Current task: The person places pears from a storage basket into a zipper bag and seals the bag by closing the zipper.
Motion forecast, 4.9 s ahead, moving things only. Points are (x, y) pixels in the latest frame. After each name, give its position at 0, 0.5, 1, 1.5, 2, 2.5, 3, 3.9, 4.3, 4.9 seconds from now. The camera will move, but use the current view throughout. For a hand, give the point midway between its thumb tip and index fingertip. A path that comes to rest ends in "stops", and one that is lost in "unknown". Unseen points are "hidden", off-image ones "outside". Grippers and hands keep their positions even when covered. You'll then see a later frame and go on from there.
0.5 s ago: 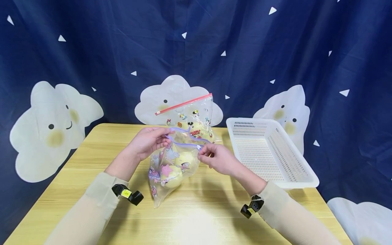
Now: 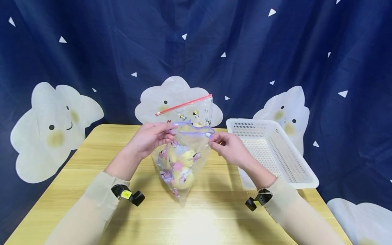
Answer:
purple-zipper plastic bag with pears: (183, 161) (196, 156) (197, 156) (196, 158) (198, 151) (199, 150) (199, 150) (200, 152) stops
left hand: (172, 127) (181, 131) (174, 126) (181, 121) (173, 123) (160, 130) (159, 132) (226, 123) (235, 126) (235, 127)
right hand: (209, 145) (221, 132) (222, 135) (221, 136) (230, 132) (240, 133) stops

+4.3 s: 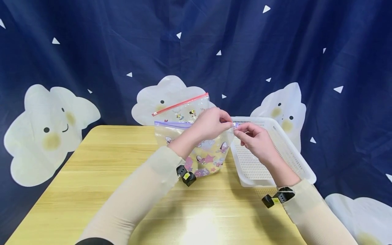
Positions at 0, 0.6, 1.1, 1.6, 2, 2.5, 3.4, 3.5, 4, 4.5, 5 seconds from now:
purple-zipper plastic bag with pears: (200, 151) (199, 151) (198, 151) (197, 150) (196, 150) (197, 149) (197, 150) (197, 150) (195, 149) (195, 143) (193, 141)
left hand: (231, 124) (231, 126) (226, 126) (211, 125) (193, 125) (172, 123) (156, 126) (157, 130) (161, 140) (161, 130) (163, 131)
right hand: (234, 132) (234, 131) (234, 131) (235, 131) (235, 131) (236, 131) (235, 131) (236, 131) (230, 137) (226, 127) (221, 124)

